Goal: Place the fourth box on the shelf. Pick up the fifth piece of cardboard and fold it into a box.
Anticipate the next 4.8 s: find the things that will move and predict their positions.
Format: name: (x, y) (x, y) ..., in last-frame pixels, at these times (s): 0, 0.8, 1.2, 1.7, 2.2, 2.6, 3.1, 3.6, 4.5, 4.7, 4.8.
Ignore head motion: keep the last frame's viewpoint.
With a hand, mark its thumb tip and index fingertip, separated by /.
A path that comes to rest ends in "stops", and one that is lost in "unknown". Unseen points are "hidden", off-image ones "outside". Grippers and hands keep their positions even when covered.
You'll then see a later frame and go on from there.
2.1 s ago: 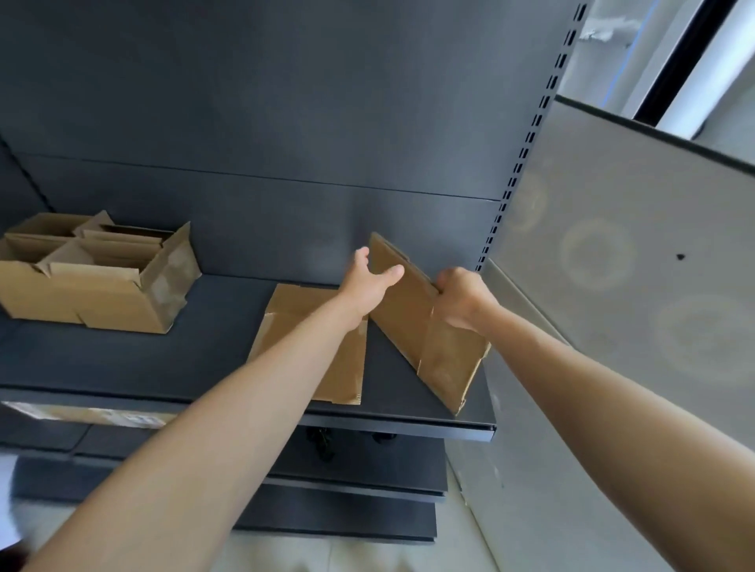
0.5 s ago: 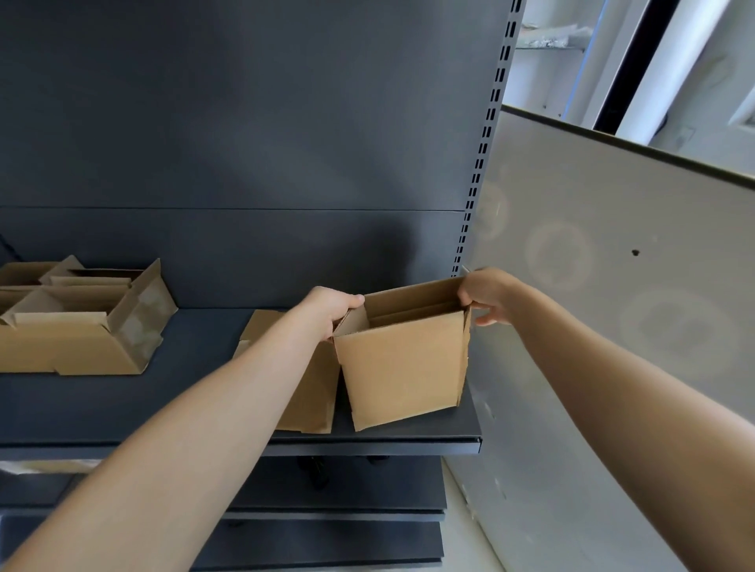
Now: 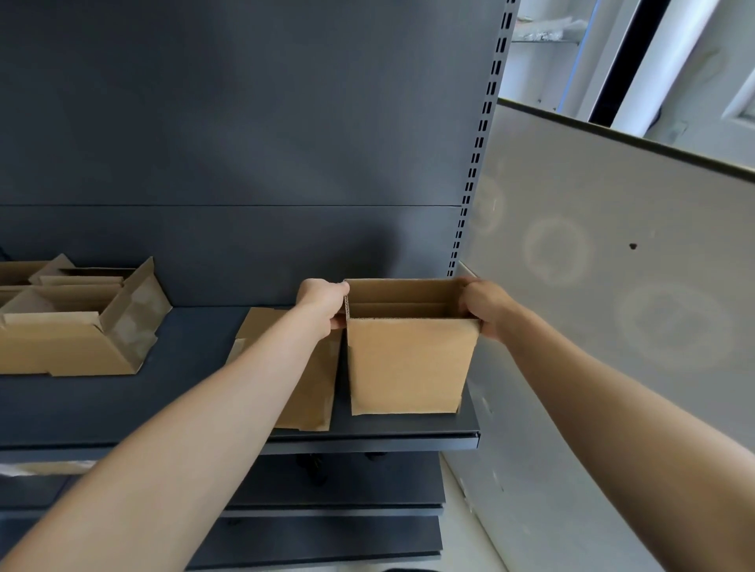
brown cardboard box: (408, 346) (406, 350) (408, 353) (404, 352) (403, 352) (399, 350) (401, 350) (400, 353) (397, 359) stops
left hand: (348, 286)/(346, 288) (356, 296)/(355, 296) (369, 329)/(358, 293) (364, 320)/(355, 291) (366, 315)/(363, 292) (361, 326)/(358, 293) (381, 323)/(357, 294) (379, 330)/(357, 299) (378, 334)/(369, 320) (385, 332)/(375, 324) (392, 332)/(379, 327)
right hand: (467, 311)/(443, 288) (434, 271)/(441, 294) (423, 292)/(435, 301) (427, 281)/(446, 300) (427, 279)/(446, 299) (459, 298)/(441, 299) (439, 310)/(436, 307) (445, 319)/(435, 310) (437, 328)/(431, 311) stops

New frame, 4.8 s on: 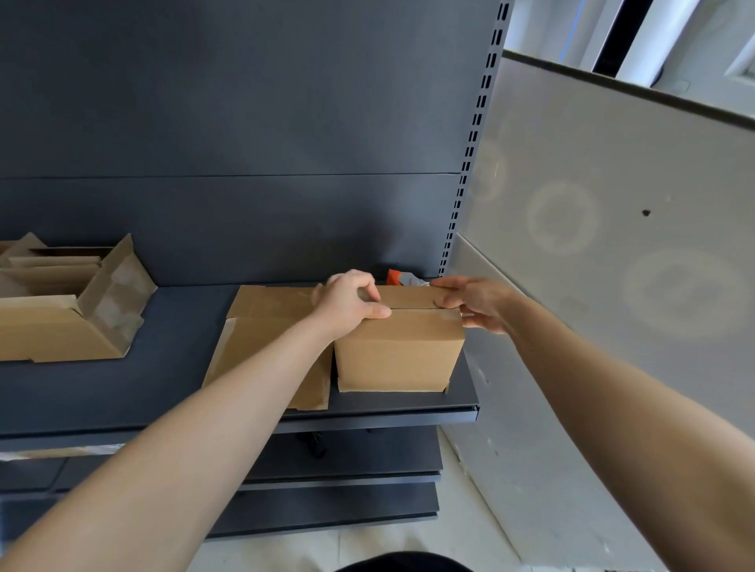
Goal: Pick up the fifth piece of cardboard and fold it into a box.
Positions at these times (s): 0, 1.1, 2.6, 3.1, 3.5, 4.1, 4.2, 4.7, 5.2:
orange tape dispenser: (406, 280) (432, 282) (435, 268) (438, 272) (411, 275) (399, 277) (400, 276) (402, 273) (406, 274)
left hand: (391, 308)/(377, 303) (385, 300)/(388, 299) (373, 261)/(374, 280) (344, 260)/(339, 277) (302, 271)/(298, 287) (338, 306)/(331, 317) (340, 308)/(337, 319) (346, 324)/(338, 337) (371, 336)/(361, 284)
right hand: (436, 308)/(427, 287) (449, 289)/(443, 292) (447, 242)/(436, 255) (445, 246)/(444, 264) (413, 255)/(416, 264) (396, 260)/(406, 266) (394, 261)/(406, 265) (396, 257)/(408, 263) (399, 249)/(408, 263)

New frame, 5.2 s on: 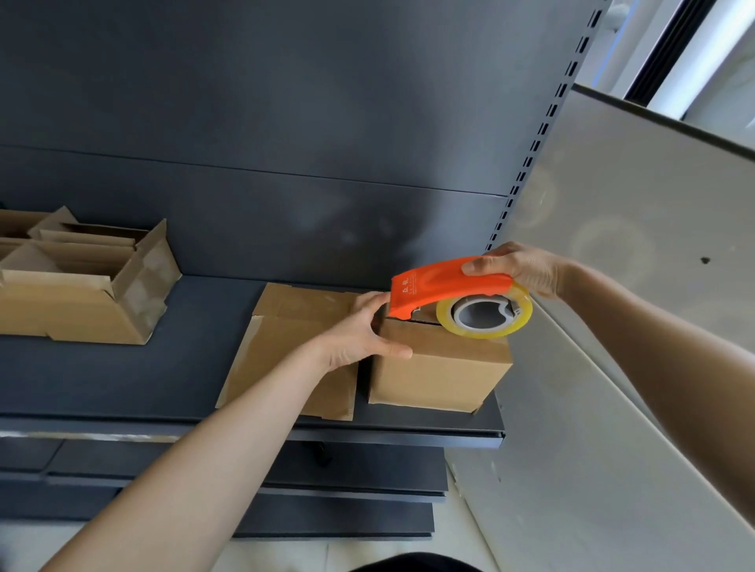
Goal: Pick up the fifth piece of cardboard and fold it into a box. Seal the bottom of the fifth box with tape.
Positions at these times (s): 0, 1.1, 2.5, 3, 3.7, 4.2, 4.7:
brown cardboard box: (438, 359) (457, 355) (473, 357) hidden hidden (467, 355) (465, 353)
orange tape dispenser: (462, 295) (542, 303) (625, 314) hidden hidden (587, 346) (574, 334)
left hand: (415, 353)/(403, 298) (424, 357)/(417, 291) (430, 360)/(425, 293) unknown
right hand: (464, 270)/(460, 283) (549, 283)/(538, 294) (651, 301)/(605, 314) unknown

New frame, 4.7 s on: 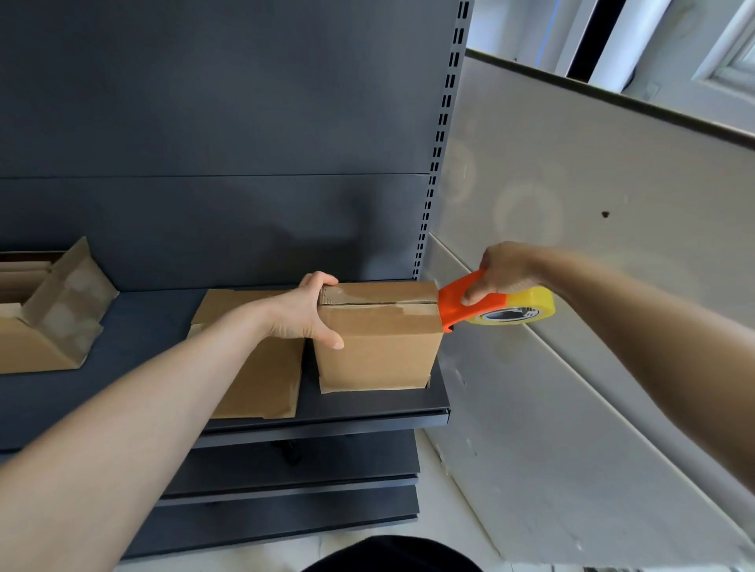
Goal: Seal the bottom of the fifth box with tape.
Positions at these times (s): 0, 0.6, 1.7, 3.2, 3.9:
brown cardboard box: (379, 335) (370, 334) (363, 340) (364, 326) (356, 317)
orange tape dispenser: (493, 302) (484, 304) (392, 282) (385, 293) (385, 293)
left hand: (345, 345)/(342, 282) (338, 345)/(330, 285) (333, 358)/(321, 291) (318, 286)/(314, 288) (291, 285)/(296, 294)
right hand: (457, 298)/(482, 280) (462, 311)/(483, 296) (416, 303)/(406, 294) (409, 271)/(413, 312) (406, 255)/(416, 305)

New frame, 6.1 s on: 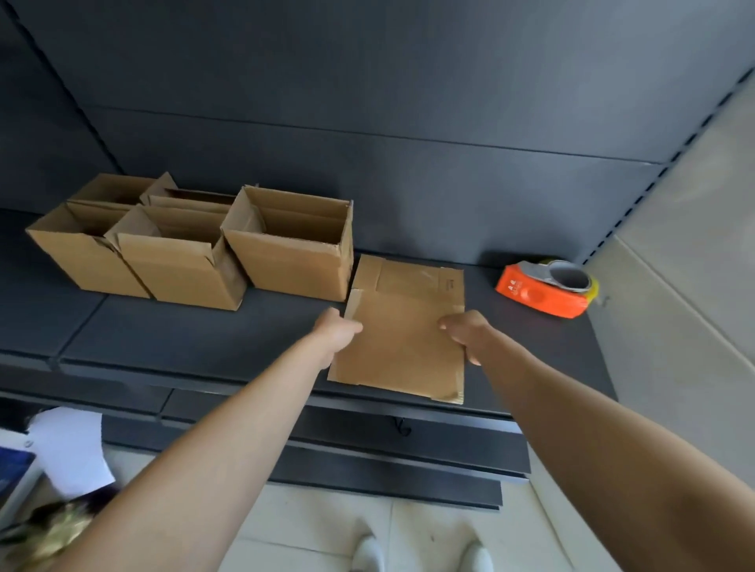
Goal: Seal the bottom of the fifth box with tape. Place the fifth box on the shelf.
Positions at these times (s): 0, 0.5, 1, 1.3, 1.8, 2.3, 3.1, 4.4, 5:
brown cardboard box: (401, 328) (460, 317) (533, 303) (547, 308) (549, 315) (559, 320) (579, 342) (578, 332) (582, 335)
left hand: (357, 325)/(334, 311) (403, 327)/(386, 322) (464, 233)/(416, 231) (477, 234)/(419, 237) (471, 248)/(414, 247) (484, 282)/(442, 244) (493, 268)/(477, 244) (501, 297)/(491, 247) (495, 295)/(495, 256)
right hand: (436, 324)/(444, 325) (487, 303)/(482, 285) (538, 268)/(527, 257) (589, 252)/(606, 271) (577, 263)/(586, 283) (582, 248)/(594, 282) (565, 262)/(576, 286) (586, 250)/(586, 275) (593, 253)/(594, 281)

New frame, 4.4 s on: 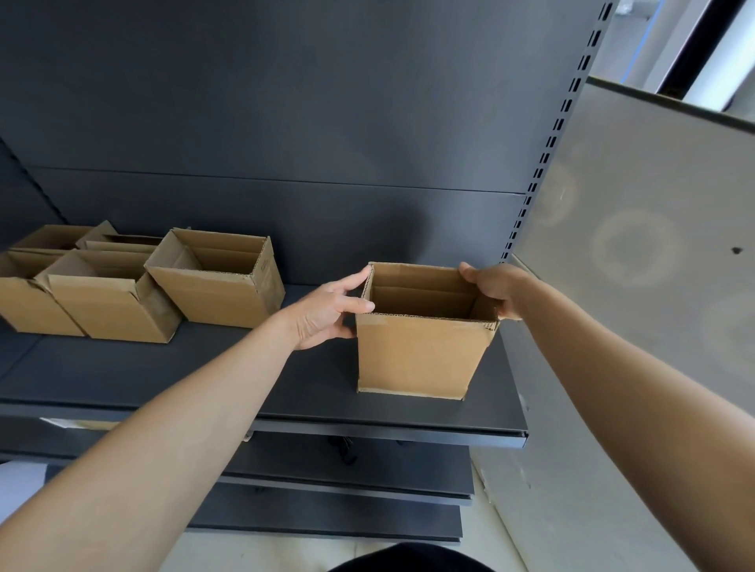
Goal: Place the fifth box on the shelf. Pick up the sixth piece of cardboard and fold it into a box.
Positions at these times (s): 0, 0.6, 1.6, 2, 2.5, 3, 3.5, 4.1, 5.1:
orange tape dispenser: (482, 314) (482, 314) (482, 314) (482, 314) (482, 314) (482, 314) (482, 314) (482, 314) (456, 291)
left hand: (377, 308)/(375, 268) (376, 307)/(382, 275) (379, 301)/(376, 264) (393, 290)/(373, 264) (397, 302)/(348, 254) (395, 299)/(347, 252) (394, 300)/(368, 256) (396, 300)/(396, 300) (405, 300)/(416, 298)
right hand: (455, 265)/(465, 288) (458, 267)/(466, 292) (459, 318)/(452, 293) (475, 275)/(458, 285) (470, 252)/(450, 287) (460, 252)/(448, 286) (461, 263)/(455, 289) (454, 311)/(444, 296) (472, 295)/(468, 285)

